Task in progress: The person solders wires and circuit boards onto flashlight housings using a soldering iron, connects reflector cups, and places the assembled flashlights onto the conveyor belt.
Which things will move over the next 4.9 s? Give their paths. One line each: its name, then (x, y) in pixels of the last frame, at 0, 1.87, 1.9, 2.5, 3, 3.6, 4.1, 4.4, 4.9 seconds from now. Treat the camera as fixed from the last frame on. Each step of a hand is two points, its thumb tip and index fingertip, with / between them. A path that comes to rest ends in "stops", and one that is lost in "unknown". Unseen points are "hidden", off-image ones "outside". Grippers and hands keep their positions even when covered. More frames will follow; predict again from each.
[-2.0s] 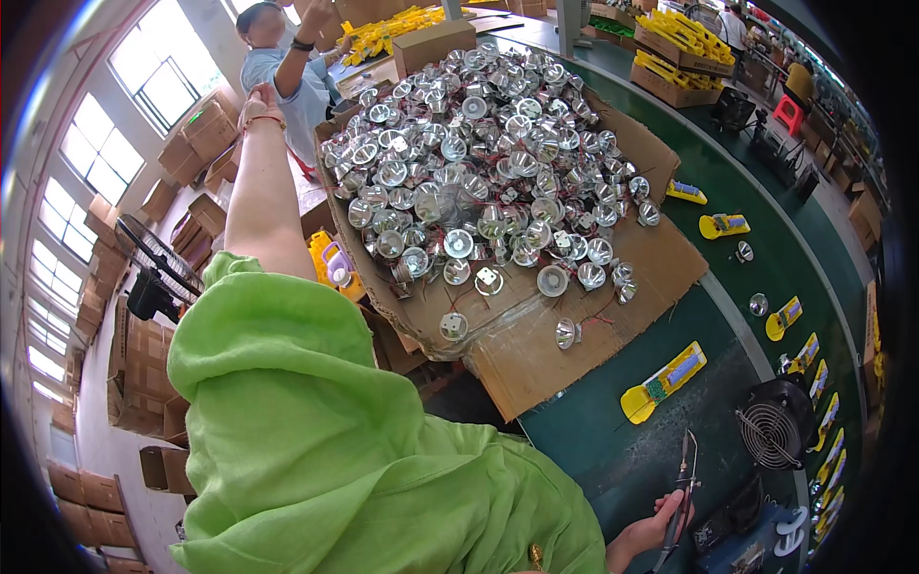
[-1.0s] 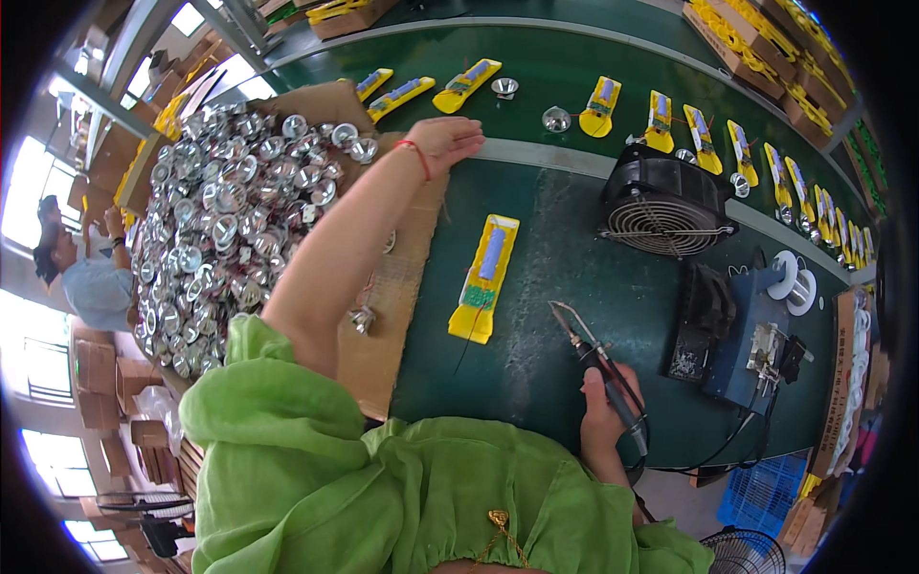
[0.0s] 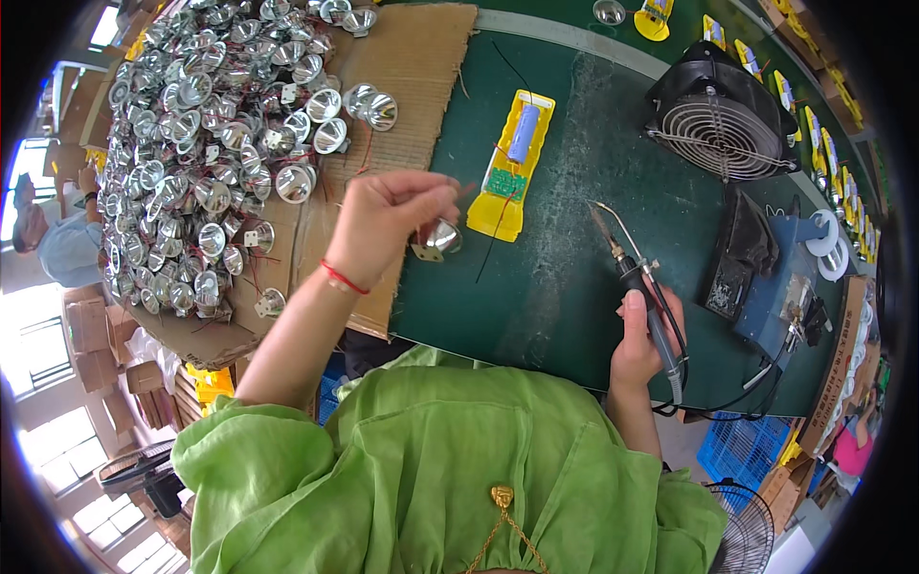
soldering iron: (642, 294) (584, 268) (583, 267) (622, 272) (641, 268) (637, 275) (641, 266) (641, 272) (591, 295)
yellow flashlight housing: (513, 164) (513, 164) (513, 164) (513, 164) (532, 142) (650, 18) stops
yellow flashlight housing: outside outside outside outside outside outside (518, 171) stops
silver reflector cup: (438, 238) (471, 245) (472, 244) (469, 245) (489, 232) (621, 38) stops
left hand: (448, 190)/(455, 189) (491, 203)/(479, 207) (491, 203)/(479, 207) (490, 202)/(476, 208) (491, 185)/(482, 189) (531, 31)/(503, 18) (330, 138)/(316, 120) (382, 139)/(388, 124) (479, 206)/(468, 207)
right hand: (630, 294)/(644, 281) (566, 269)/(583, 254) (564, 267)/(581, 253) (610, 268)/(624, 255) (629, 270)/(641, 264) (622, 272)/(634, 264) (634, 265)/(642, 256) (629, 270)/(643, 260) (571, 292)/(594, 277)

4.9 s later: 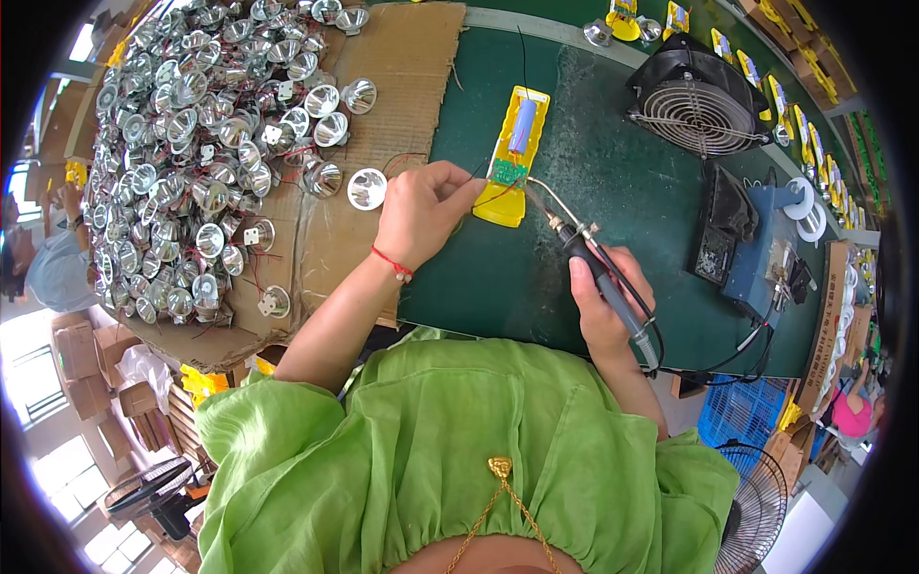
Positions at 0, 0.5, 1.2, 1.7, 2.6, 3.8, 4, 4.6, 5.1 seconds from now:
soldering iron: (592, 265) (583, 259) (588, 258) (583, 242) (625, 245) (648, 175) (653, 177) (654, 195) (645, 194)
silver reflector cup: hidden hidden hidden (463, 235) (621, 33) stops
left hand: (479, 190)/(467, 192) (490, 194)/(474, 197) (487, 191)/(477, 196) (492, 189)/(479, 198) outside/(490, 7) (111, 267)/(118, 264) (111, 267)/(121, 266) (90, 290)/(81, 290) (71, 324)/(50, 366)
right hand: (572, 264)/(592, 248) (564, 256)/(579, 245) (571, 256)/(586, 241) (570, 238)/(579, 229) (611, 240)/(618, 232) (678, 195)/(670, 188) (679, 198)/(676, 191) (675, 200)/(658, 190) (671, 202)/(657, 197)

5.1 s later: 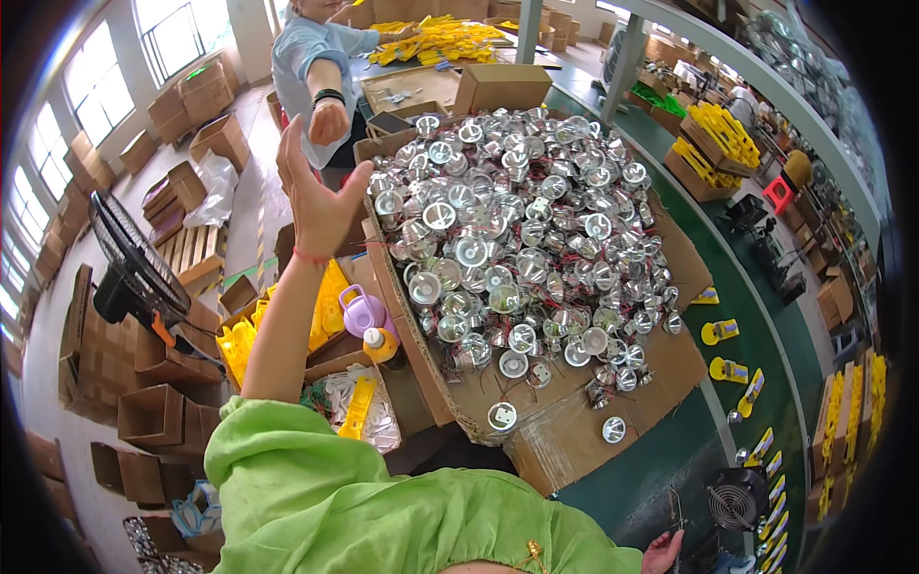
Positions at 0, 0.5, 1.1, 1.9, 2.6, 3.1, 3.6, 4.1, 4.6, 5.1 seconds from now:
soldering iron: (675, 524) (681, 524) (682, 526) (683, 527) (669, 536) (665, 539) (664, 540) (663, 540) (658, 543) (644, 559)
left hand: (370, 170)/(299, 126) (386, 114)/(373, 106) (332, 147)/(314, 134) (471, 352)/(511, 370) outside outside outside outside outside outside/(798, 545)
right hand: (683, 535)/(678, 529) (687, 535)/(681, 528) (691, 542)/(685, 537) (688, 540)/(685, 535) (672, 537)/(671, 535) (667, 539)/(665, 537) (666, 541)/(667, 537) (662, 544)/(664, 540) (659, 546)/(660, 539) (643, 552)/(650, 548)

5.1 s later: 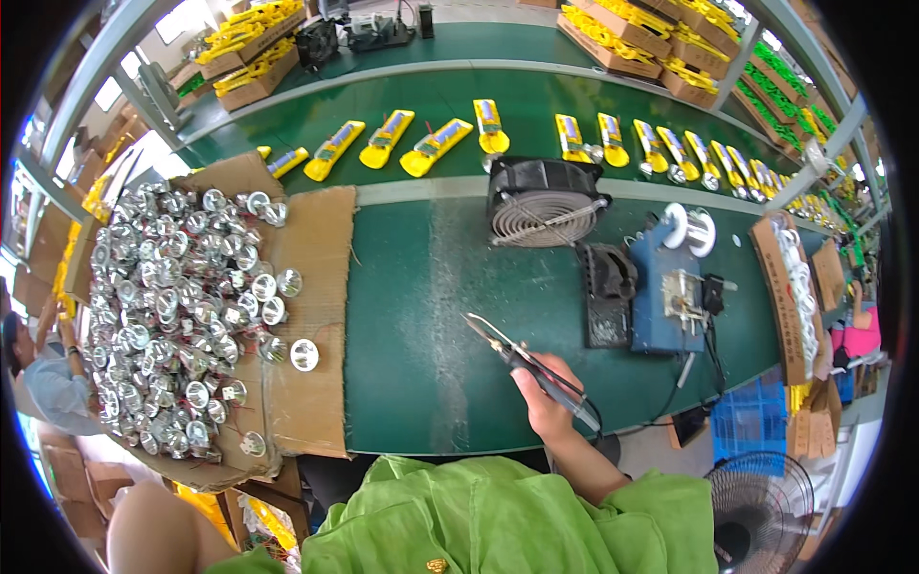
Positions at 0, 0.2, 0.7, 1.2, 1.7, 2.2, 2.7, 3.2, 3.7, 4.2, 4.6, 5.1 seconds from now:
soldering iron: (534, 373) (539, 365) (536, 362) (547, 355) (482, 382) (473, 369) (473, 364) (484, 365) (479, 373) (508, 360) (533, 350) (527, 357)
yellow flashlight housing: (435, 146) (435, 146) (425, 195) (409, 305) (409, 305) (409, 305) (409, 305) (409, 305) (409, 305) (409, 305) (422, 277) (478, 137)
yellow flashlight housing: (386, 138) (386, 138) (386, 138) (386, 138) (386, 138) (386, 138) (386, 138) (386, 138) (386, 138) (386, 138) (386, 138) (434, 137)
silver reflector cup: (303, 354) (303, 354) (303, 354) (302, 353) (368, 383) (386, 373) (387, 373) (383, 371) (389, 364) (394, 356) (399, 350) (447, 164)
left hand: (170, 568)/(80, 477) (352, 137)/(321, 92) (422, 229)/(406, 218) (316, 336)/(294, 325) (374, 340)/(371, 348) (386, 333)/(381, 337) (388, 333)/(381, 338) (387, 331)/(382, 332) (392, 341)/(387, 340) (392, 340)/(387, 340) (402, 309)/(401, 311) (438, 162)/(408, 147)
right hand: (518, 372)/(524, 358) (523, 369)/(531, 355) (526, 369)/(535, 354) (537, 357)/(544, 346) (470, 387)/(481, 368) (459, 373)/(469, 358) (459, 367)/(468, 353) (467, 372)/(478, 355) (462, 375)/(474, 361) (498, 366)/(508, 349) (524, 355)/(532, 343) (513, 362)/(523, 352)

